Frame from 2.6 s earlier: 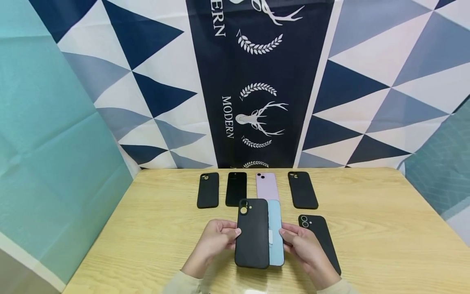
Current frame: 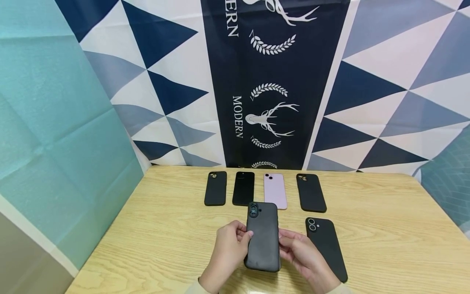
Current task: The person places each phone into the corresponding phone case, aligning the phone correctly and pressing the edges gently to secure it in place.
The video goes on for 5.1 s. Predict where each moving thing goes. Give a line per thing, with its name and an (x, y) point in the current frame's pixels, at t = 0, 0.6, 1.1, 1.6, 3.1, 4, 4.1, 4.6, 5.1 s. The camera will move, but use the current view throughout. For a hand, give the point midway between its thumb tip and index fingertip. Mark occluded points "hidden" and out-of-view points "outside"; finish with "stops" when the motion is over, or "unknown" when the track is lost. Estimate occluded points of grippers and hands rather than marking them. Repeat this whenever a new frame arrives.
black phone case with oval camera cutout: (263, 236) (262, 238) (261, 238) (263, 238) (256, 224) (259, 220) (260, 220) (265, 224) (267, 230)
left hand: (259, 234) (259, 236) (258, 236) (263, 234) (256, 222) (261, 243) (260, 243) (263, 248) (265, 253)
right hand: (281, 234) (281, 235) (276, 232) (278, 233) (273, 244) (276, 238) (276, 236) (279, 218) (283, 223)

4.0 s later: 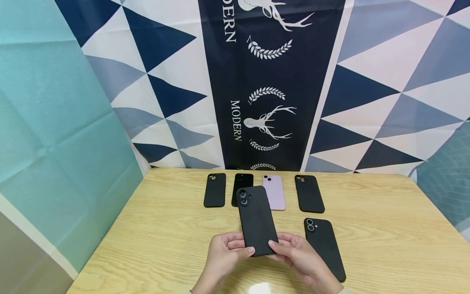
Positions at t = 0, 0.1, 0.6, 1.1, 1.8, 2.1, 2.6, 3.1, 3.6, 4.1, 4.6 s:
black phone case with oval camera cutout: (258, 221) (258, 221) (263, 225) (265, 231) (257, 241) (258, 244) (264, 254) (266, 250) (264, 258) (262, 258) (266, 265)
left hand: (259, 244) (259, 244) (262, 249) (264, 254) (255, 234) (256, 237) (261, 246) (265, 236) (261, 224) (259, 223) (260, 228)
right hand: (274, 239) (274, 237) (278, 219) (282, 224) (272, 234) (274, 225) (278, 219) (283, 218) (278, 224) (275, 224) (277, 229)

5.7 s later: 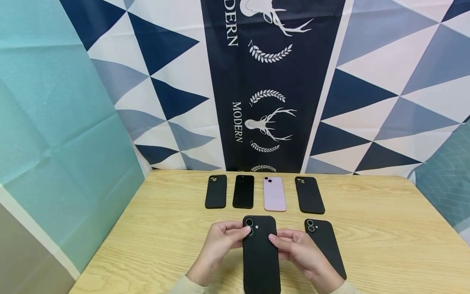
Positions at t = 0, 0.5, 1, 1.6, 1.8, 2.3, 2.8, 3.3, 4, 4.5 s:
black phone case with oval camera cutout: (261, 255) (263, 249) (260, 247) (257, 241) (258, 240) (261, 233) (266, 236) (277, 238) (285, 246) (286, 249)
left hand: (257, 227) (261, 236) (258, 233) (254, 228) (255, 229) (260, 242) (266, 246) (257, 235) (257, 201) (255, 191)
right hand: (273, 236) (277, 230) (275, 233) (270, 247) (271, 246) (276, 241) (280, 244) (295, 242) (297, 252) (298, 255)

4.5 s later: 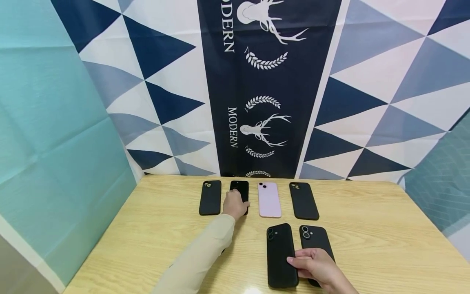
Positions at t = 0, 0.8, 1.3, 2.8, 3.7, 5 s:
left hand: (250, 196) (253, 202) (253, 201) (249, 197) (245, 201) (234, 198)
right hand: (294, 261) (298, 260) (302, 237) (310, 207) (317, 208) (326, 204)

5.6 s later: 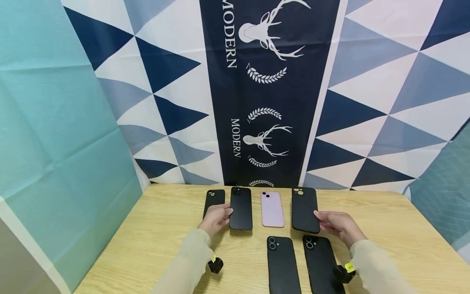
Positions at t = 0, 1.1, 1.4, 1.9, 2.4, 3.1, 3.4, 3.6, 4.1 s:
black phone: (241, 208) (248, 213) (250, 213) (253, 211) (254, 212) (249, 213) (248, 213) (248, 213) hidden
black phone case with square camera cutout: (305, 210) (283, 216) (281, 217) (276, 216) (272, 215) (265, 214) stops
left hand: (239, 207) (245, 213) (247, 213) (251, 210) (253, 211) (256, 211) stops
right hand: (321, 214) (300, 221) (298, 221) (294, 221) (291, 220) (284, 220) stops

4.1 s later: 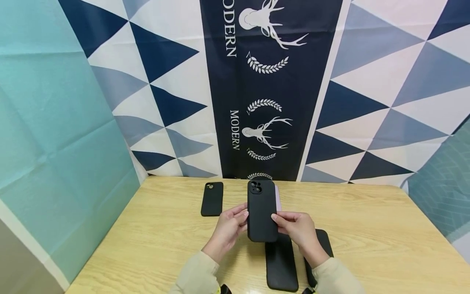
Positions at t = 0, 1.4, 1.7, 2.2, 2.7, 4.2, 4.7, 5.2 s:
black phone case with square camera cutout: (262, 211) (261, 207) (266, 199) (263, 196) (262, 199) (257, 228) (254, 232) (258, 243)
left hand: (256, 207) (260, 207) (263, 216) (263, 217) (262, 220) (255, 217) (253, 220) (257, 230)
right hand: (281, 215) (271, 219) (276, 212) (276, 209) (274, 212) (268, 224) (267, 224) (274, 217)

